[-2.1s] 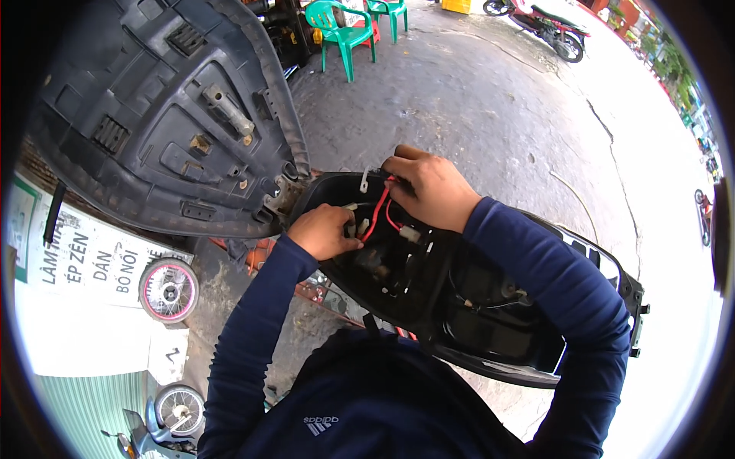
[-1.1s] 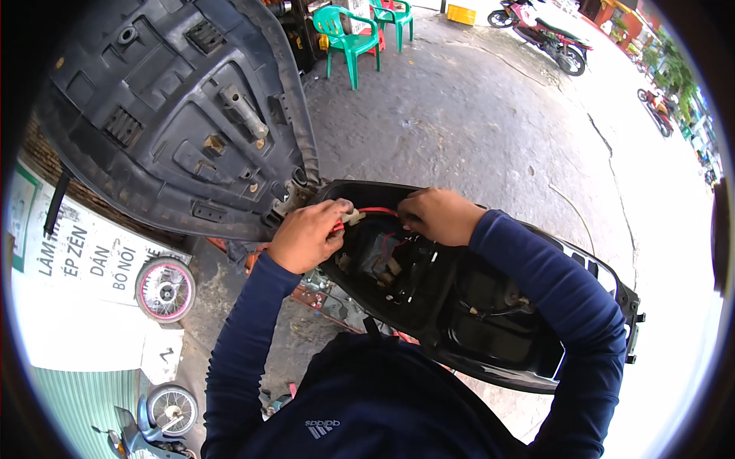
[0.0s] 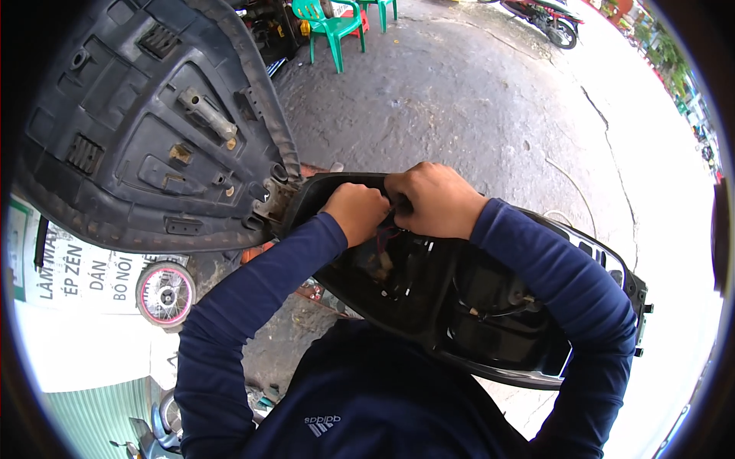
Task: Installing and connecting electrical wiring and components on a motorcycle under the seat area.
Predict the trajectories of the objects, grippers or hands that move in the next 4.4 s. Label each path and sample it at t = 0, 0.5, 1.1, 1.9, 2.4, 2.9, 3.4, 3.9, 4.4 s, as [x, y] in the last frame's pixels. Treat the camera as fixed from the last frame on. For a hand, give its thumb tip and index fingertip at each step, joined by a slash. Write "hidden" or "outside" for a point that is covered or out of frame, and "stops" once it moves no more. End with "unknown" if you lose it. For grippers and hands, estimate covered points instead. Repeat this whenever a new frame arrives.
thick red battery cable: [373, 202] [376, 200] [366, 205] [375, 194] [390, 205] [367, 194] [365, 239] [370, 226] [368, 190]
black wire with white connector: hidden hidden [316, 240] [316, 223] [316, 212] [349, 223] [359, 207] [370, 189] [383, 169]
left hand: [370, 227]/[371, 211] [362, 216]/[359, 204] [354, 228]/[349, 210] [336, 214]/[349, 196] [363, 224]/[365, 214] [364, 201]/[359, 205] [354, 252]/[368, 235] [362, 246]/[373, 222] [361, 199]/[359, 205]
right hand: [403, 211]/[399, 197] [413, 191]/[413, 172] [417, 183]/[424, 169] [433, 192]/[436, 186] [427, 198]/[427, 189] [397, 217]/[420, 208] [357, 226]/[360, 219] [354, 224]/[361, 219] [422, 194]/[420, 188]

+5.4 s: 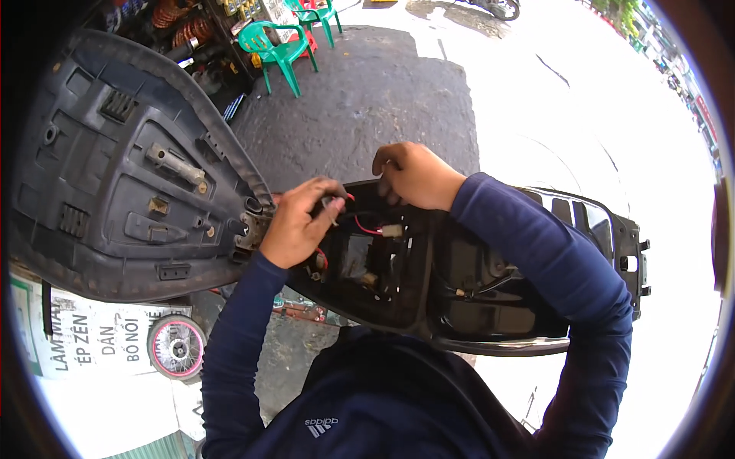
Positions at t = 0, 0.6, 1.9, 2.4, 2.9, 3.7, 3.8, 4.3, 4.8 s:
thick red battery cable: [348, 197] [311, 250] [303, 223] stops
black wire with white connector: [330, 203] [315, 229] [369, 228] [371, 231] [370, 229] [368, 224] [369, 223] [360, 224] hidden
thin red wire with white fuse holder: [392, 231] [380, 215] [380, 217] [375, 216] [376, 219] [378, 213] [379, 212] [373, 210] hidden
left hand: [346, 206]/[348, 200] [320, 203]/[317, 209] [379, 237]/[374, 225] [380, 238]/[369, 227] [381, 239]/[368, 231] [376, 232]/[376, 216] [375, 231]/[374, 218] [370, 227]/[375, 213] [373, 230]/[373, 226]
right hand: [386, 170]/[376, 170] [392, 222]/[392, 214] [389, 232]/[390, 218] [392, 231]/[394, 213] [395, 231]/[395, 218] [407, 214]/[390, 208] [408, 214]/[390, 208] [385, 203]/[387, 197] [384, 215]/[369, 208]

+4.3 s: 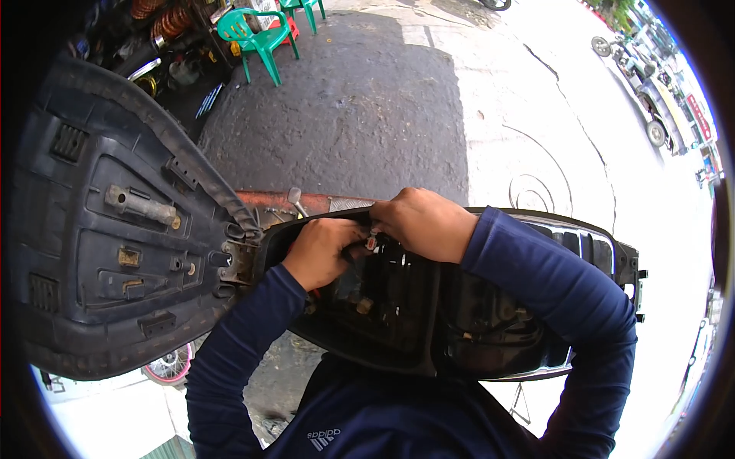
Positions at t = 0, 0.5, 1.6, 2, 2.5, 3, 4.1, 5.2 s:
thin red wire with white fuse holder: [372, 241] hidden [385, 240] [391, 239] [381, 245] [374, 244] [372, 241] hidden
left hand: [365, 250]/[370, 234] [369, 254]/[368, 248] [367, 268]/[377, 245] [360, 297]/[386, 236] [379, 258]/[382, 239] [375, 252]/[378, 238] [374, 253]/[375, 238] [380, 260]/[370, 241]
right hand: [383, 228]/[384, 220] [382, 243]/[365, 234] [400, 240]/[396, 234] [403, 248]/[393, 223] [395, 242]/[380, 230] [391, 243]/[384, 236] [392, 254]/[382, 241] [393, 254]/[377, 236]

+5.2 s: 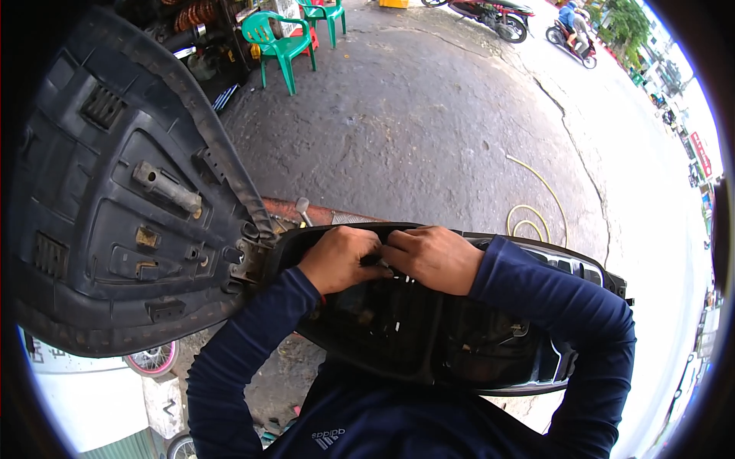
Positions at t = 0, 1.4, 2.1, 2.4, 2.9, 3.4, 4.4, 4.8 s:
black wire with white connector: hidden [375, 255] [364, 249] [365, 249] [370, 252] [379, 271] stops
thin red wire with white fuse holder: hidden [387, 252] [374, 247] [374, 246] [381, 250] [391, 272] stops
small red blade fuse: hidden [520, 189] [545, 299] [556, 296] [563, 304] hidden hidden hidden
left hand: [387, 273]/[379, 256] [377, 267]/[380, 250] [366, 264]/[370, 245] [365, 262]/[370, 244] [370, 266]/[376, 249] [376, 279]/[384, 260] [374, 274]/[384, 256] [373, 274]/[386, 256]
right hand: [401, 269]/[388, 251] [523, 185]/[501, 189] [543, 291]/[538, 285] [552, 292]/[553, 283] [554, 253]/[553, 244] [401, 283]/[394, 262] [402, 278]/[389, 262] [402, 277]/[387, 260]

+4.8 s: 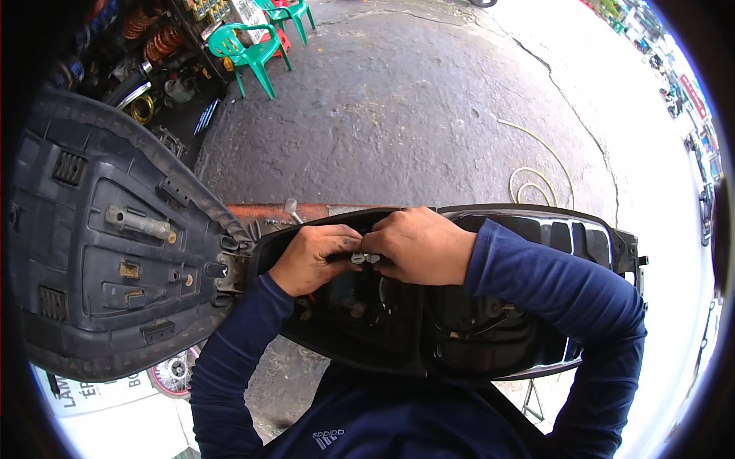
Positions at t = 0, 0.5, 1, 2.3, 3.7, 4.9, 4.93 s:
right hand: [383, 266]/[364, 251] [387, 267]/[361, 250] [388, 267]/[361, 247] [388, 266]/[361, 248] [392, 256]/[383, 241] [377, 263]/[366, 249] unknown

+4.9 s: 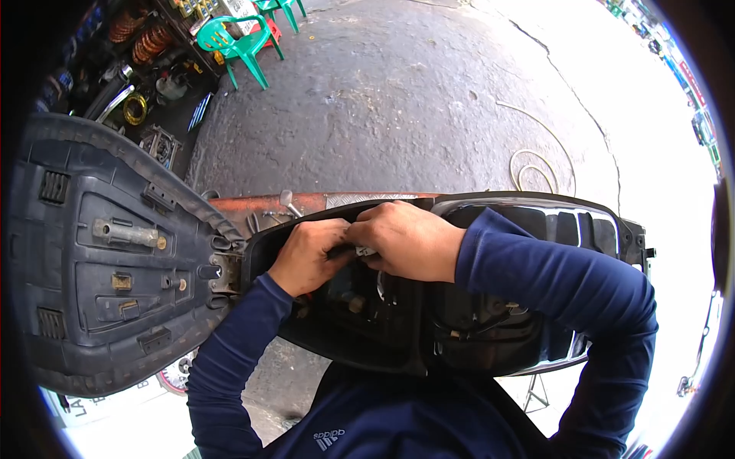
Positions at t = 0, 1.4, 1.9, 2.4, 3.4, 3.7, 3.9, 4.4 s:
left hand: [351, 255]/[356, 241] [353, 261]/[356, 244] [353, 262]/[353, 248] [354, 262]/[352, 249] [355, 269]/[353, 250] [355, 269]/[352, 251] [355, 270]/[352, 250] [359, 263]/[353, 250]

